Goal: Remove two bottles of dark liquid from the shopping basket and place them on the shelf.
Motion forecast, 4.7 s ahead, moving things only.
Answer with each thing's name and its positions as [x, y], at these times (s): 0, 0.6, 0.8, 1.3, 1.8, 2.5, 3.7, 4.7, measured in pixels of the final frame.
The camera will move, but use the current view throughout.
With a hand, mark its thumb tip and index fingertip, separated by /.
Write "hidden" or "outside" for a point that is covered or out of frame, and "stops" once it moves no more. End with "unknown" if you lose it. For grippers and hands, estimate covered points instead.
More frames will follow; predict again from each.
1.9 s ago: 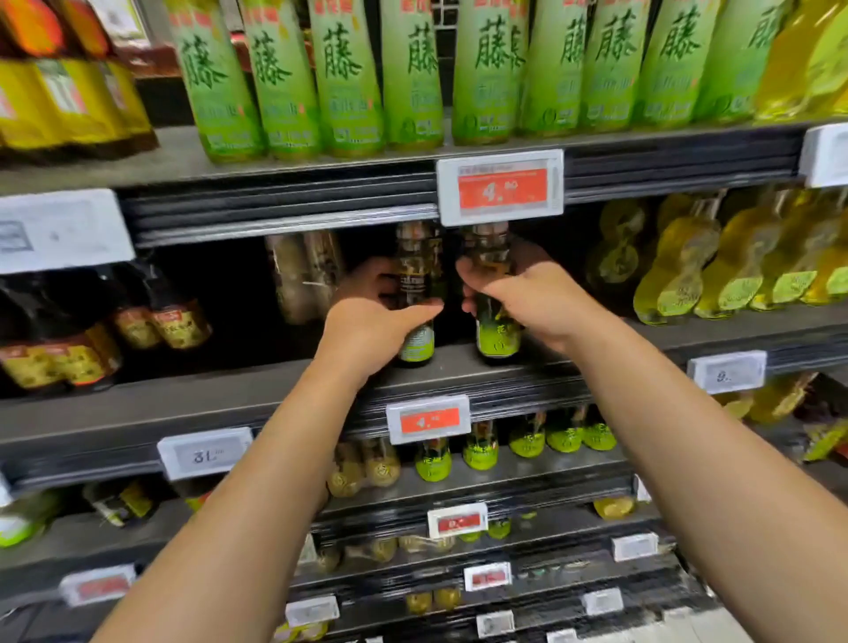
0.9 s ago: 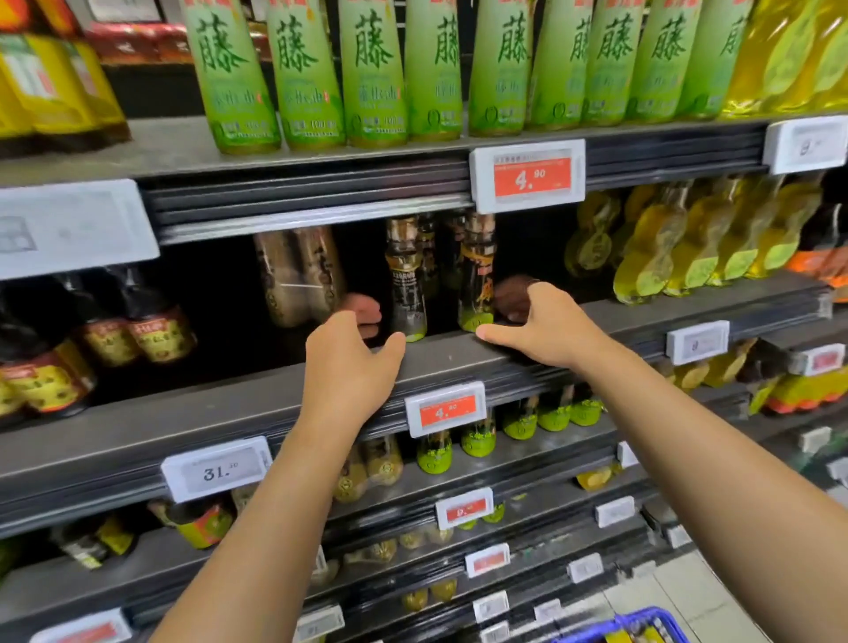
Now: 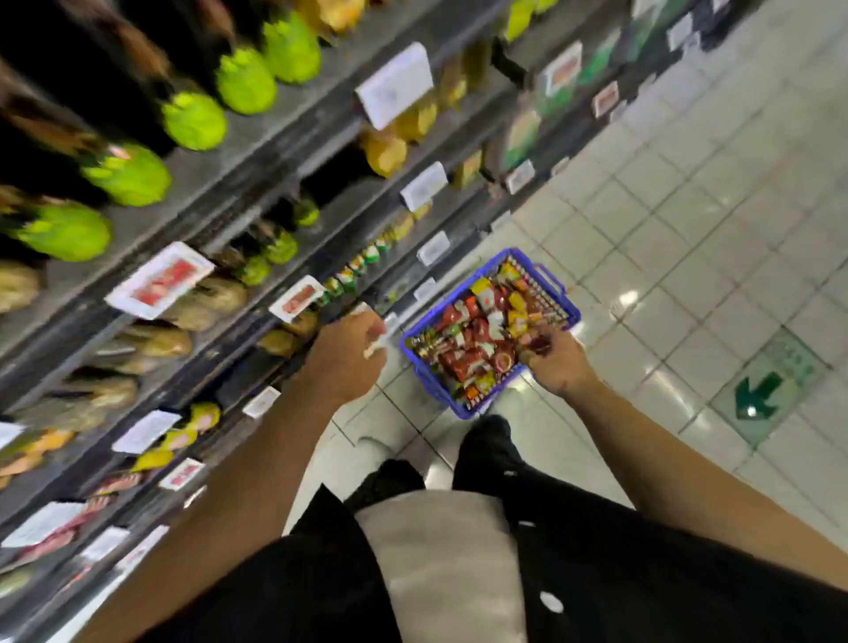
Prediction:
small gold-capped oil bottle with black and green label: hidden [430, 330] [430, 330] [425, 334] [428, 333] [508, 301] outside hidden
small gold-capped oil bottle with black and green label: hidden hidden [452, 332] [439, 343] [473, 348] [545, 291] outside outside
left hand: [380, 349]/[380, 334] [436, 377]/[429, 369] [429, 364]/[409, 342] [416, 351]/[410, 337] [420, 342]/[412, 330] [497, 294]/[502, 272] unknown
right hand: [521, 356]/[521, 352] [518, 395]/[519, 394] [475, 369]/[481, 372] [438, 327]/[458, 335] [480, 342]/[477, 351] [545, 306]/[518, 313] outside outside

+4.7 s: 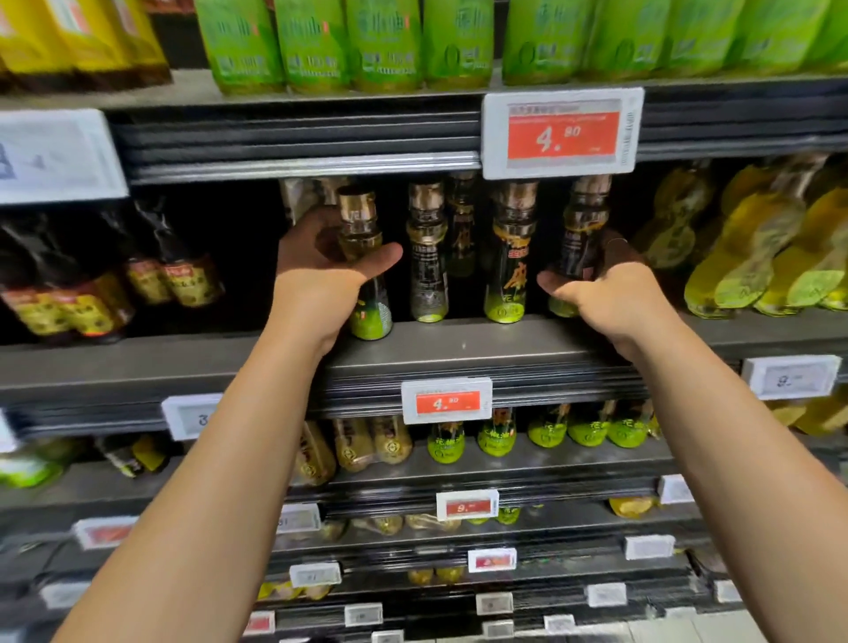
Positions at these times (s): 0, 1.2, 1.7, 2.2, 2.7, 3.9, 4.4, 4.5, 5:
small gold-capped oil bottle with black and green label: [428, 255] [434, 245] [439, 248] [430, 252] [446, 247] stops
small gold-capped oil bottle with black and green label: [510, 255] [510, 255] [510, 255] [510, 255] [508, 242] [490, 246] stops
small gold-capped oil bottle with black and green label: [364, 265] [371, 252] [373, 251] [368, 251] [368, 251] [399, 254] [405, 251] stops
left hand: [401, 244]/[366, 213] [382, 303]/[360, 260] [385, 304]/[363, 261] [438, 305]/[404, 264] [455, 304]/[422, 288] [410, 291]/[384, 256] [412, 289]/[380, 257] [411, 286]/[385, 268] [579, 308]/[558, 265]
right hand: [535, 276]/[562, 238] [396, 293]/[464, 243] [405, 292]/[461, 246] [494, 297]/[526, 286] [483, 287]/[524, 254] [467, 288]/[509, 248] [483, 293]/[517, 264] [511, 292]/[539, 280] [602, 275]/[579, 248]

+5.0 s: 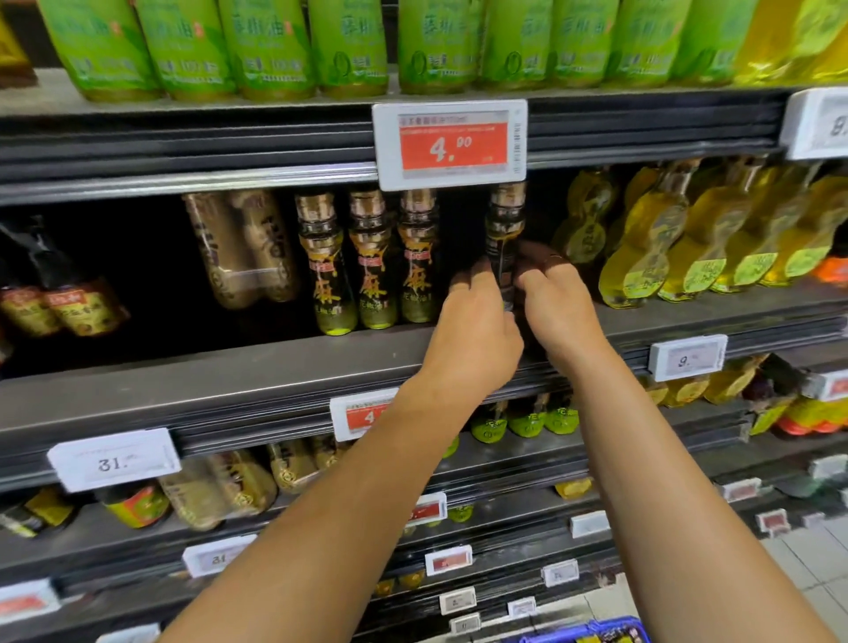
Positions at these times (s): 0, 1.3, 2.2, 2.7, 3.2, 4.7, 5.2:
small gold-capped oil bottle with black and green label: [504, 249] [480, 254] [459, 251] stops
left hand: [503, 308]/[481, 267] [383, 294]/[366, 288] [344, 300]/[312, 309] [349, 429]/[356, 421] outside outside outside
right hand: [522, 275]/[501, 249] [477, 278]/[489, 254] [462, 286]/[478, 258] [583, 448]/[589, 430] outside unknown

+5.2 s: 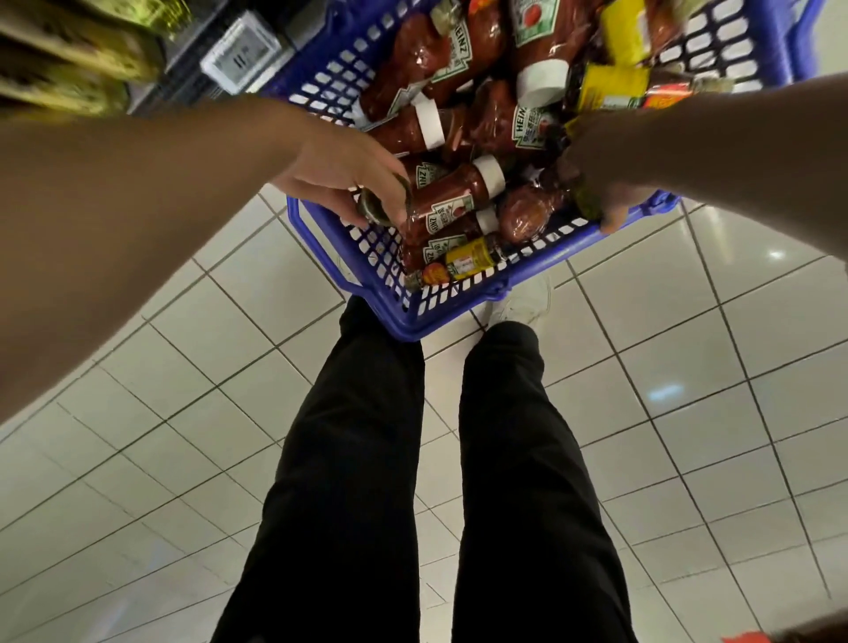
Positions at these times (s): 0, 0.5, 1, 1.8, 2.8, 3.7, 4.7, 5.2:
small gold-capped oil bottle with black and green label: [376, 203] [331, 196] hidden hidden hidden hidden hidden hidden
left hand: [378, 215]/[388, 204] [311, 239]/[379, 202] unknown

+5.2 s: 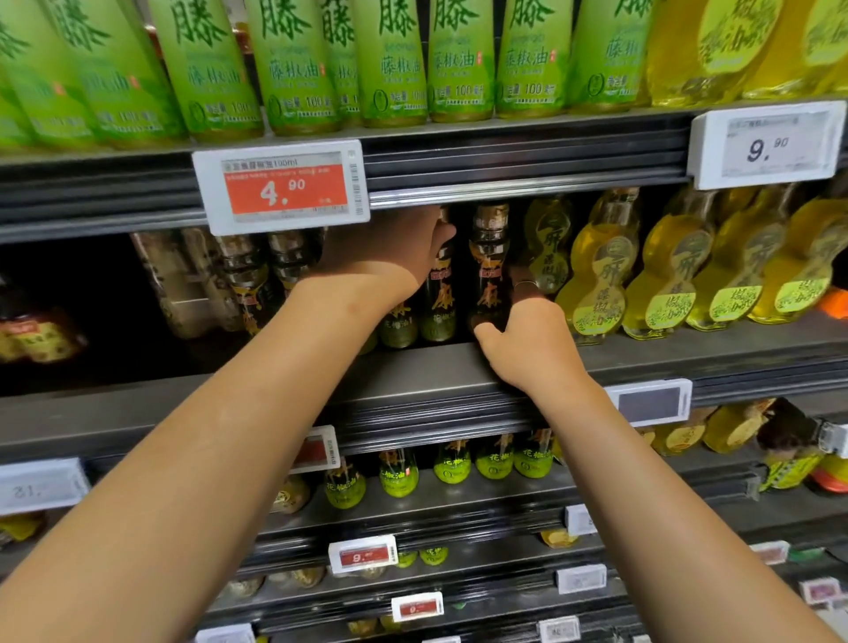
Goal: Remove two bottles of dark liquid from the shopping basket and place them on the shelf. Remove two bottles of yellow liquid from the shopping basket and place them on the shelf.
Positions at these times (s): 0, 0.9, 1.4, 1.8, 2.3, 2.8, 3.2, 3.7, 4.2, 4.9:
small gold-capped oil bottle with black and green label: [250, 289] [250, 289] [250, 289] [253, 299] [257, 299] [254, 297] [234, 320] hidden hidden hidden
small gold-capped oil bottle with black and green label: [396, 302] [396, 301] [391, 283] [391, 283] [391, 283] [391, 283] [391, 283] hidden hidden hidden
small gold-capped oil bottle with black and green label: [489, 270] [477, 270] [478, 271] [478, 268] [479, 265] [477, 266] [464, 290] hidden hidden hidden
left hand: [446, 223]/[428, 219] [438, 221]/[436, 189] [358, 308]/[375, 285] [321, 334]/[245, 343] [287, 343]/[253, 352] [281, 338]/[252, 354] [257, 405]/[245, 369] outside outside outside
right hand: [481, 315]/[519, 268] [474, 314]/[508, 262] [471, 319]/[506, 272] [456, 311]/[495, 255] [461, 309]/[496, 257] [457, 312]/[490, 264] [501, 415]/[517, 361] outside outside outside

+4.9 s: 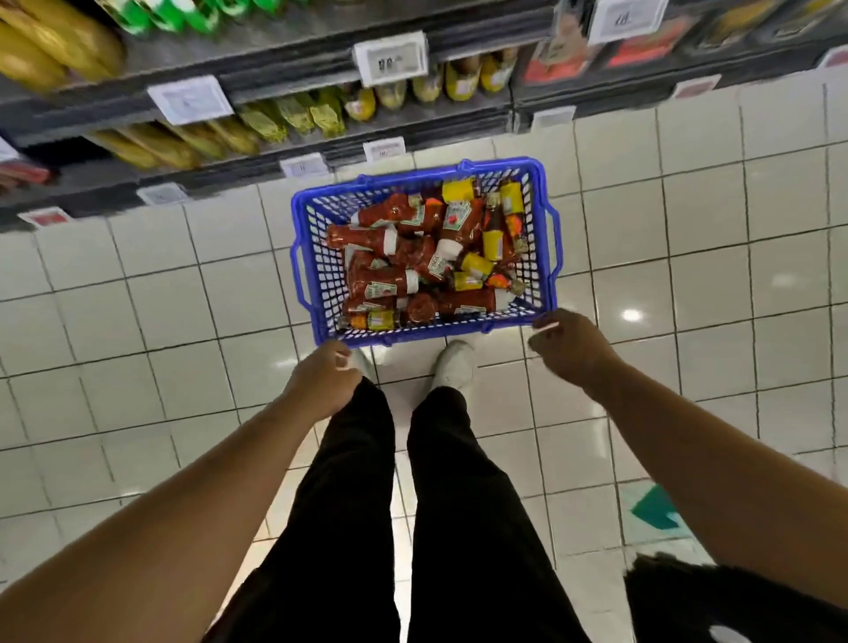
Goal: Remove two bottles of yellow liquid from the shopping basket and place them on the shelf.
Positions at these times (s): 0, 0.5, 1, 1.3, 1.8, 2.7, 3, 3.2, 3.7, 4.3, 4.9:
blue plastic shopping basket: [424, 252] [429, 248] [424, 258] [356, 292] [205, 290] [142, 310] stops
yellow-labeled bottle with orange neck sticker: [372, 320] [372, 320] [372, 320] [372, 320] [372, 320] [186, 352] hidden hidden hidden [9, 335] hidden
yellow-labeled bottle with orange neck sticker: [489, 274] [489, 274] [489, 274] [489, 274] [489, 274] [306, 291] [309, 288] [302, 290] [324, 307] [48, 262] hidden
left hand: [357, 372]/[350, 353] [330, 281]/[293, 251] [317, 288]/[298, 278] [247, 329]/[226, 320] [122, 332]/[97, 325] [183, 368]/[188, 346] unknown

